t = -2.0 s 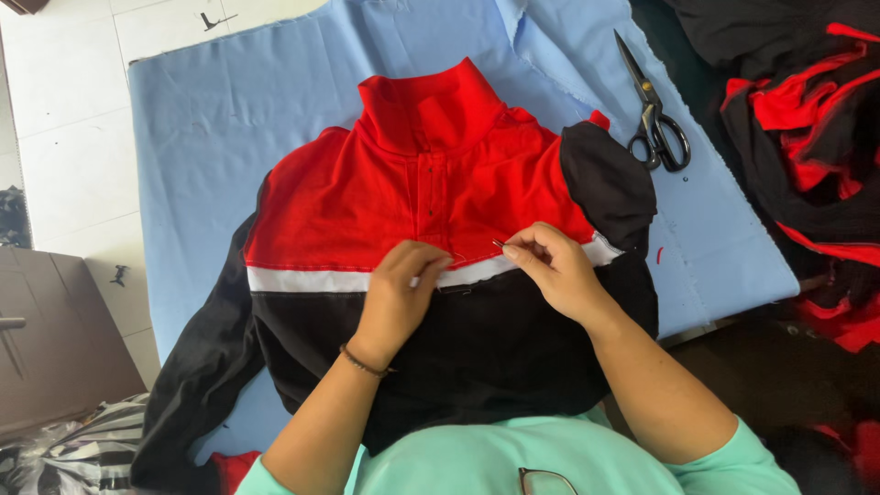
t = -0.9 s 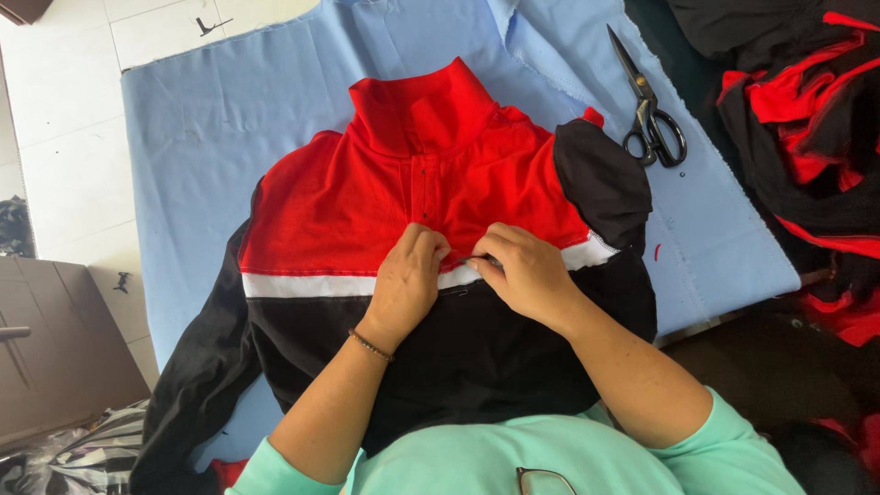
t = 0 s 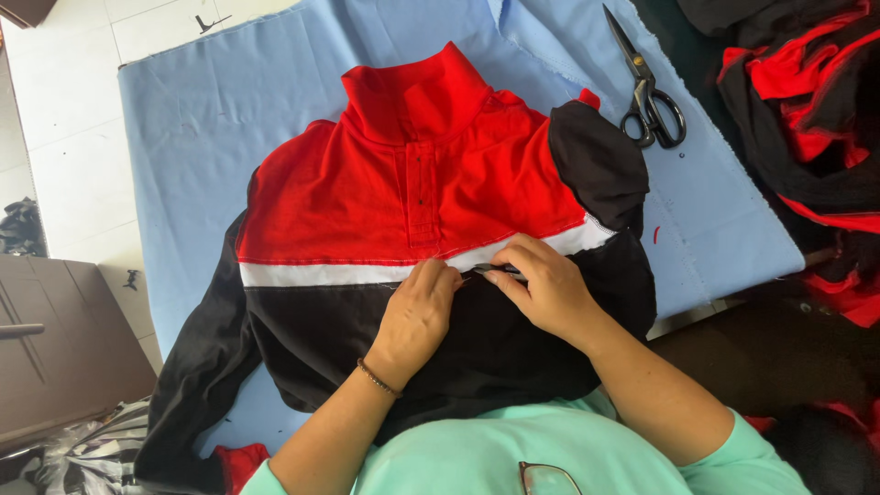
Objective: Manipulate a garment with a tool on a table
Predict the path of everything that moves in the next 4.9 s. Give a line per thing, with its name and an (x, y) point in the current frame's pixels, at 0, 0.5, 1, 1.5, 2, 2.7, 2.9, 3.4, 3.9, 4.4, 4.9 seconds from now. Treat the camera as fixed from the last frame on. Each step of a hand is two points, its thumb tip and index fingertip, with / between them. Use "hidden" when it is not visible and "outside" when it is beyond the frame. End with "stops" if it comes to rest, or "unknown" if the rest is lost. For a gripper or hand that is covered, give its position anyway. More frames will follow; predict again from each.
red, white and black polo shirt: (443, 254) (443, 252) (434, 268) (452, 267) (450, 281) (438, 285) (423, 292) (421, 290) (436, 299) (456, 283) (453, 268)
small black thread snips: (495, 269) (466, 273) (496, 271) (567, 275) (446, 377) (389, 377) (347, 367) (334, 388) (442, 350) (569, 268) (602, 185)
left hand: (457, 280)/(454, 281) (447, 278)/(451, 280) (72, 378)/outside (102, 352)/(104, 339) (308, 394)/(305, 398) (295, 347)/(288, 350) (268, 351)/(273, 356) (92, 416)/(9, 432) (338, 300)/(313, 246) (459, 357)/(464, 304) (456, 338)/(456, 309)
right hand: (491, 275)/(495, 268) (473, 280)/(478, 278) (484, 276)/(488, 271) (558, 286)/(555, 270) (456, 367)/(425, 379) (375, 393)/(372, 388) (348, 375)/(330, 362) (331, 409)/(315, 386) (437, 350)/(430, 333) (569, 276)/(567, 256) (614, 194)/(596, 163)

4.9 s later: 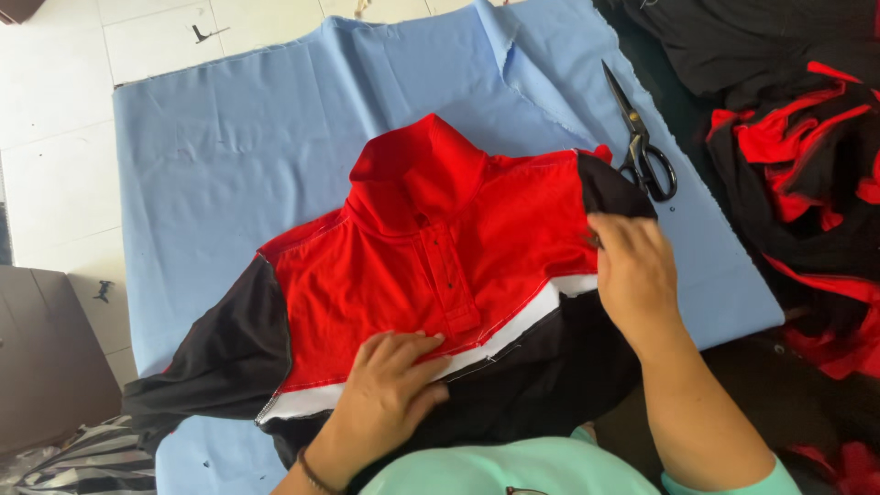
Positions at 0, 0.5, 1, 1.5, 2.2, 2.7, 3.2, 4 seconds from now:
small black thread snips: (595, 239) (508, 213) (478, 193) (456, 221) (474, 227) (473, 234) (456, 232) (449, 236)
left hand: (448, 390)/(449, 360) (465, 315)/(423, 239) (450, 218)/(450, 213) (437, 207)/(436, 211) (179, 212)/(105, 184) (428, 231)/(406, 203) (425, 230)/(415, 215) (423, 229)/(414, 217)
right hand: (607, 248)/(591, 218) (479, 216)/(484, 214) (453, 213)/(457, 207) (459, 228)/(461, 217) (464, 235)/(464, 219) (465, 241)/(464, 230) (454, 236)/(454, 229) (450, 238)/(450, 229)

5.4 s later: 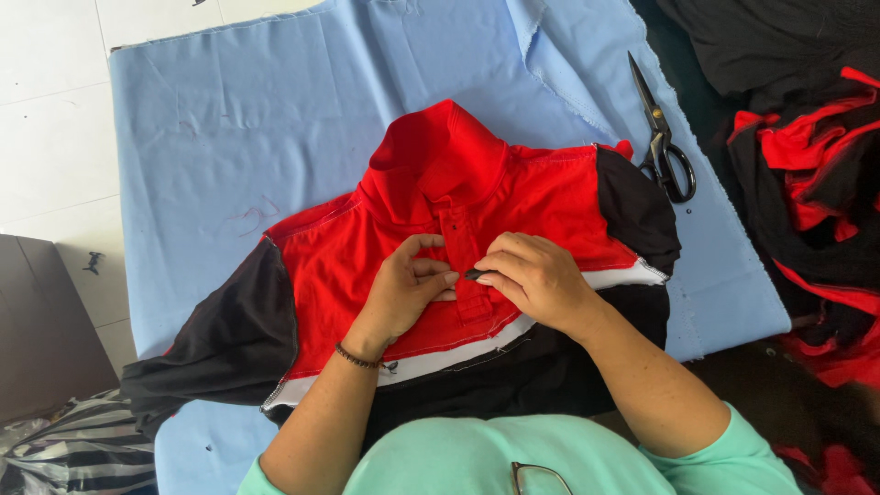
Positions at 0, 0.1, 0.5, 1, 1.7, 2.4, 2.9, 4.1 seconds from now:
red, white and black polo shirt: (458, 309) (458, 310) (458, 310) (460, 311) (461, 309) (460, 308) (458, 310) (426, 334)
small black thread snips: (477, 274) (480, 273) (472, 269) (476, 277) (515, 273) (558, 190) (484, 161) (508, 378)
left hand: (456, 277)/(446, 244) (457, 277)/(448, 247) (456, 274)/(451, 257) (456, 273)/(453, 257) (455, 269)/(449, 253) (450, 274)/(452, 247) (450, 273)/(441, 231) (356, 251)/(381, 222)
right hand: (478, 274)/(481, 271) (481, 274)/(484, 271) (477, 268)/(480, 268) (478, 277)/(480, 271) (484, 277)/(485, 279) (518, 187)/(517, 190) (452, 161)/(458, 164) (499, 320)/(479, 330)

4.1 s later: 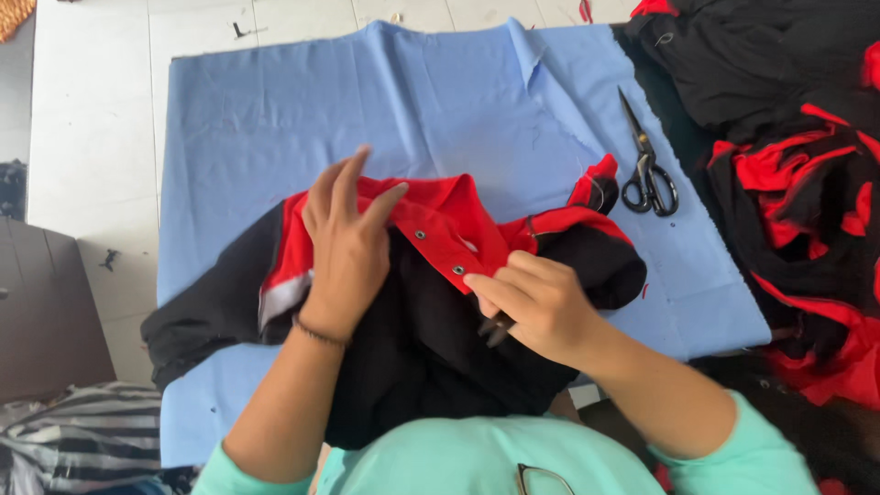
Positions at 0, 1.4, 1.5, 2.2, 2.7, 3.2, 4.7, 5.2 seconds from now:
red, white and black polo shirt: (426, 289) (409, 286) (409, 286) (409, 286) (410, 283) (412, 284) (409, 280) (416, 275)
small black thread snips: (496, 327) (447, 312) (447, 310) (440, 310) (455, 303) (449, 315) (576, 230) (522, 354)
left hand: (371, 216)/(394, 191) (430, 313)/(439, 298) (430, 314)/(438, 302) (431, 317)/(436, 298) (424, 309)/(431, 295) (423, 309)/(429, 295) (422, 310)/(429, 297) (451, 293)/(466, 288)
right hand: (491, 277)/(473, 283) (456, 313)/(454, 309) (457, 311)/(455, 310) (445, 308)/(449, 305) (455, 302)/(458, 297) (451, 315)/(456, 313) (533, 244)/(547, 241) (488, 368)/(491, 379)

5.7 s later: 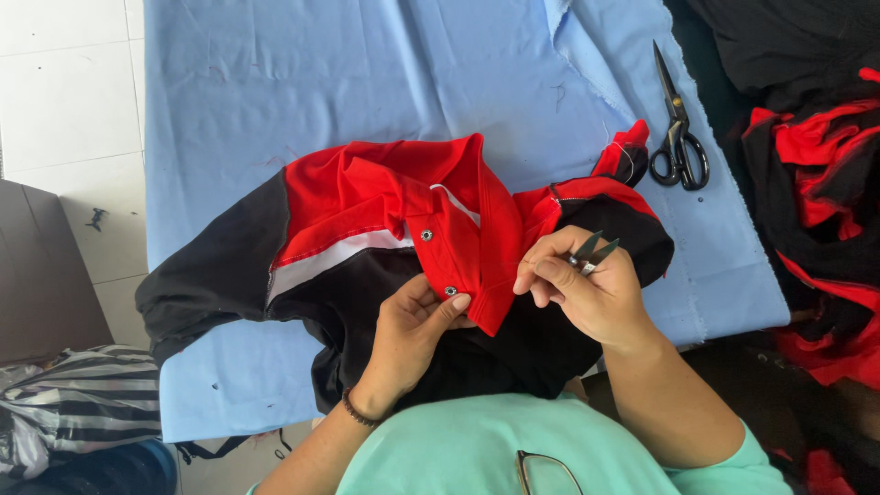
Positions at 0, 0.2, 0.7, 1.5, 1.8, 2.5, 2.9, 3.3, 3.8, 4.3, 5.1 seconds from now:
red, white and black polo shirt: (429, 261) (428, 261) (425, 261) (430, 261) (431, 260) (429, 258) (436, 256) (428, 244) (425, 247) (424, 246) (425, 258)
small black thread snips: (590, 254) (582, 248) (531, 265) (494, 295) (487, 294) (524, 221) (494, 241) (464, 261) (447, 265) (450, 268) (477, 258)
left hand: (467, 295)/(467, 280) (468, 301)/(461, 280) (464, 296)/(461, 289) (465, 292)/(462, 290) (468, 293)/(464, 294) (468, 313)/(460, 274) (420, 234)/(425, 223) (433, 257)/(433, 245) (434, 262)/(434, 252) (432, 261)/(433, 250) (432, 267)/(432, 259)
right hand: (537, 259)/(528, 268) (528, 254)/(518, 260) (498, 286)/(494, 236) (491, 302)/(492, 287) (491, 299)/(491, 288) (490, 221)/(498, 236) (522, 184)/(511, 148) (463, 269)/(460, 251) (458, 264)/(456, 260) (459, 271)/(457, 265) (436, 284)/(453, 250)

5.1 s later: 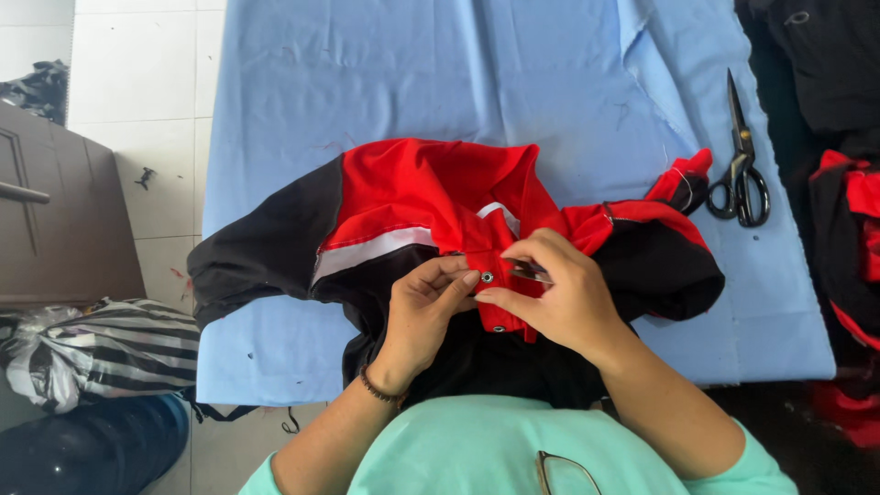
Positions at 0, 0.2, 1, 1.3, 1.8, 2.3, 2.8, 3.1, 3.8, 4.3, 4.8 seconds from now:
red, white and black polo shirt: (474, 261) (472, 257) (470, 265) (458, 257) (459, 272) (459, 272) (459, 266) (465, 265) stops
small black thread snips: (528, 269) (511, 270) (661, 218) (505, 249) (545, 208) (475, 198) (501, 224) (515, 284) (504, 287) (507, 297) (516, 292)
left hand: (480, 272)/(479, 263) (478, 278)/(478, 269) (455, 285)/(454, 276) (447, 281)/(450, 278) (415, 312)/(407, 327) (439, 313)/(439, 296) (466, 310)/(461, 276) (479, 308)/(471, 274) (474, 309)/(471, 270) (480, 310)/(475, 273) (481, 310)/(474, 273)
right hand: (483, 290)/(505, 258) (478, 278)/(488, 270) (615, 204)/(616, 190) (457, 270)/(474, 240) (515, 198)/(505, 184) (481, 200)/(458, 183) (504, 242)/(488, 197) (516, 291)/(521, 272) (510, 293)/(512, 281) (509, 304)/(512, 286) (516, 297)/(518, 288)

